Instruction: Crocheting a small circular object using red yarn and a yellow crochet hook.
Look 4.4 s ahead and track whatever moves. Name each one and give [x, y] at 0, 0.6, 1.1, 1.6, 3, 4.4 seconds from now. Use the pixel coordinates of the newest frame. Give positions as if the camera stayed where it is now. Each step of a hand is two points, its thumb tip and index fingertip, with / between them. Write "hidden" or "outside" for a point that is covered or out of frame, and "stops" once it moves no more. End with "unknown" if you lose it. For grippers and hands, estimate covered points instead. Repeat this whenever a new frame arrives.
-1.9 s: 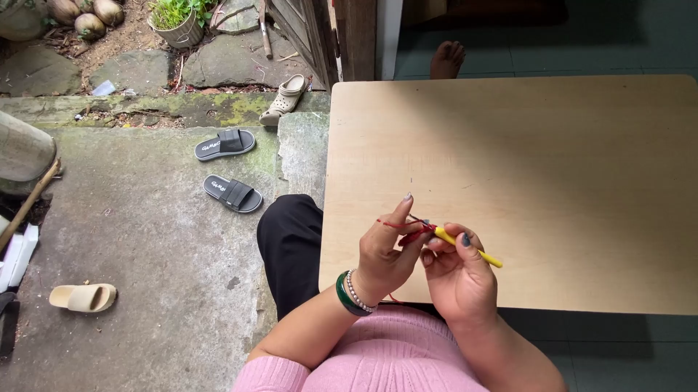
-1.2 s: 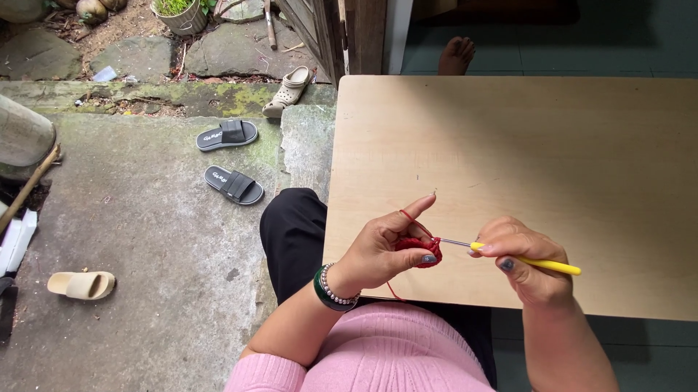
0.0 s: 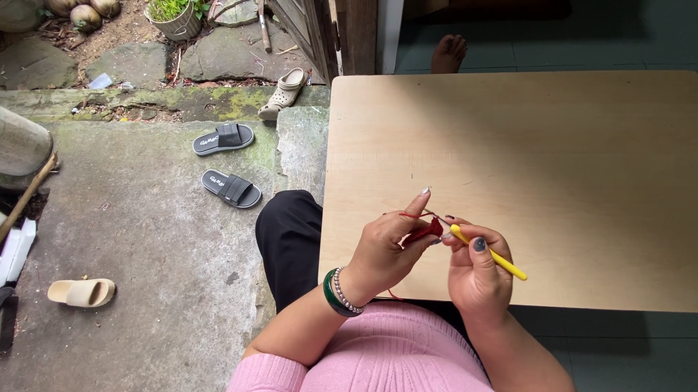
yellow crochet hook: [478, 245] [495, 239] [488, 267] [450, 267] [478, 234] [470, 239]
red crocheted yarn circle: [425, 231] [422, 250] [421, 232] [413, 239] [420, 231] [414, 240]
left hand: [435, 235]/[430, 195] [436, 260]/[442, 227] [429, 239]/[432, 209] [422, 249]/[434, 222] [437, 237]/[439, 223] [429, 247]/[432, 220]
right hand: [477, 241]/[465, 231] [505, 235]/[482, 240] [467, 255]/[454, 246] [439, 269]/[431, 266] [485, 227]/[466, 224] [473, 238]/[457, 230]

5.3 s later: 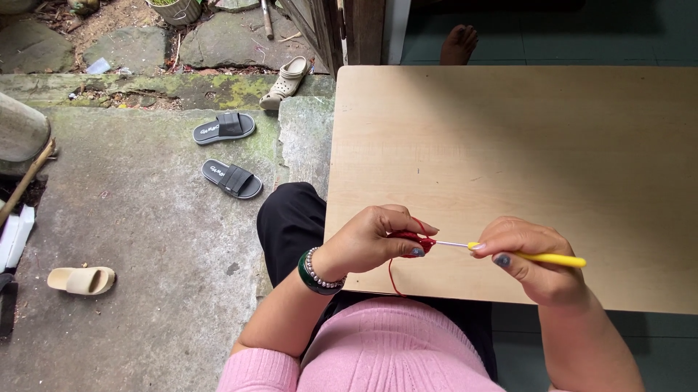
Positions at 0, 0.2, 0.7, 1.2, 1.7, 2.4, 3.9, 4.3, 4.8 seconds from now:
yellow crochet hook: [510, 254] [488, 243] [479, 237] [484, 236] [509, 260] [507, 269] [490, 246] [493, 253] [502, 252]
red crocheted yarn circle: [413, 242] [420, 240] [425, 221] [416, 235] [416, 247] [410, 252] [431, 253] [427, 238] [432, 242]
left hand: [421, 251]/[434, 235] [439, 250]/[443, 226] [432, 223]/[429, 186] [433, 245]/[435, 223] [423, 252]/[432, 243] [419, 261]/[427, 257] [437, 251]/[443, 224] [430, 238]/[435, 218] [433, 235]/[434, 212]
right hand: [499, 257]/[480, 252] [487, 241]/[469, 240] [473, 228]/[460, 218] [488, 234]/[472, 223] [499, 269]/[480, 260] [497, 276]/[477, 272] [490, 243]/[477, 237] [491, 252]/[479, 250] [494, 248]/[483, 244]

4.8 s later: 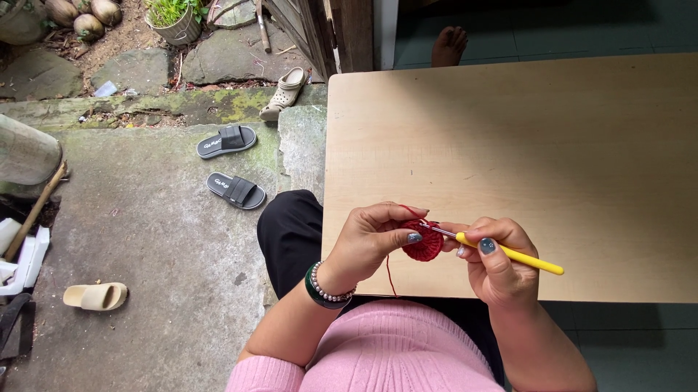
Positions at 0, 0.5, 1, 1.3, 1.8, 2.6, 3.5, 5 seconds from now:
yellow crochet hook: [492, 247] [492, 243] [490, 236] [487, 238] [480, 231] [477, 229] [475, 233] [482, 248]
red crocheted yarn circle: [422, 241] [422, 237] [420, 236] [419, 227] [415, 227] [410, 231] stops
left hand: [423, 234]/[423, 212] [420, 232]/[419, 211] [417, 227]/[421, 216] [409, 223]/[412, 217] [410, 220]/[418, 214] [406, 220]/[410, 219] [411, 225]/[415, 218] [404, 234]/[408, 228]
right hand: [484, 243]/[473, 240] [487, 239]/[475, 236] [486, 233]/[477, 229] [484, 235]/[473, 231] [477, 228]/[466, 221] [479, 224]/[466, 220] [473, 227]/[461, 225] [472, 243]/[461, 240]

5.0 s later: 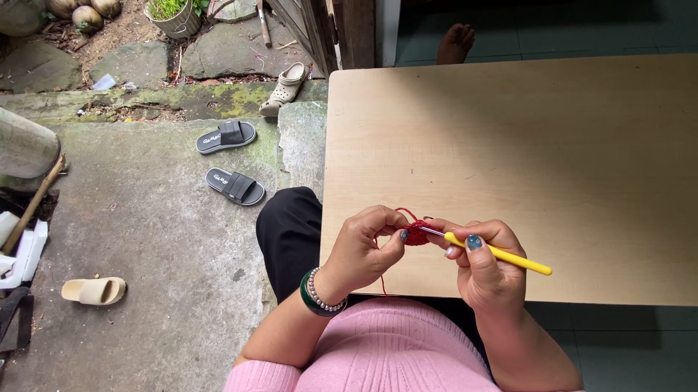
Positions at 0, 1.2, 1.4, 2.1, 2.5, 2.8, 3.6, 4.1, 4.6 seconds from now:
yellow crochet hook: [484, 248] [483, 248] [484, 248] [486, 247] [454, 225] [446, 222] [448, 214] stops
red crocheted yarn circle: [416, 233] [412, 236] [413, 236] [411, 237] [403, 228] [400, 222] stops
left hand: [405, 234]/[410, 227] [408, 236]/[413, 228] [414, 233]/[418, 226] [407, 228]/[416, 227] [401, 222]/[406, 216] [388, 221]/[390, 205] [421, 283]/[417, 226] [369, 275]/[352, 224] [321, 312]/[309, 281]
right hand: [474, 243]/[463, 240] [472, 238]/[461, 239] [474, 240]/[464, 240] [478, 240]/[468, 237] [452, 219]/[443, 214] [443, 218]/[435, 212] [480, 266]/[498, 243] [468, 289]/[497, 263] [518, 354]/[513, 330]

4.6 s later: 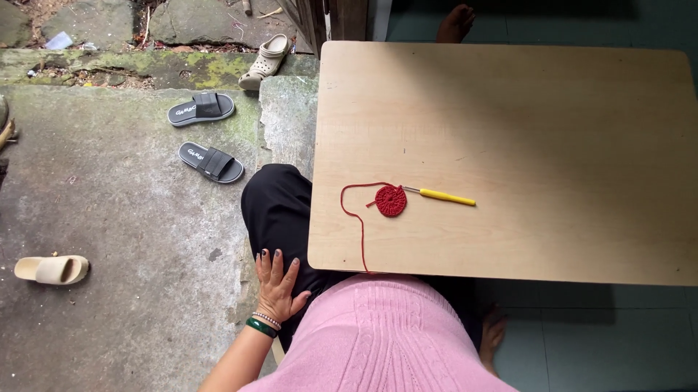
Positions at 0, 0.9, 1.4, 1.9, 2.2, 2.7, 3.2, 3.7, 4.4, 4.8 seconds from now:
red crocheted yarn circle: [390, 200] [390, 200] [390, 200] [390, 200] [394, 203] [396, 208] stops
left hand: [310, 293]/[298, 261] [200, 246]/[165, 257] [50, 264]/[2, 303] [261, 169]/[253, 160] [390, 194]/[381, 188] [394, 201]/[394, 193] stops
right hand: [493, 332]/[490, 309] [546, 329]/[571, 347] unknown

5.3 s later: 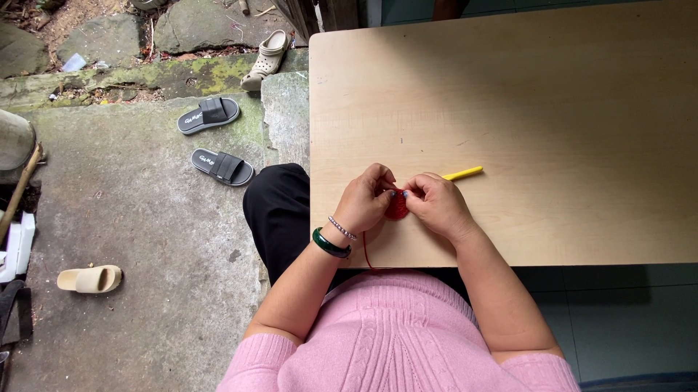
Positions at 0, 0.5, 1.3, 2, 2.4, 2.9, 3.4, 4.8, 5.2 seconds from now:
yellow crochet hook: [447, 177] [447, 177] [447, 177] [447, 177] [447, 177] [447, 177] [447, 177] [443, 179] [441, 201]
right hand: [406, 193]/[406, 193] [405, 193]/[405, 193] [406, 192]/[408, 191] [409, 194]/[410, 194] [409, 194]/[411, 195] [407, 195]/[410, 196] [408, 196]/[411, 196] [441, 193]/[438, 177] [441, 204]/[443, 201]

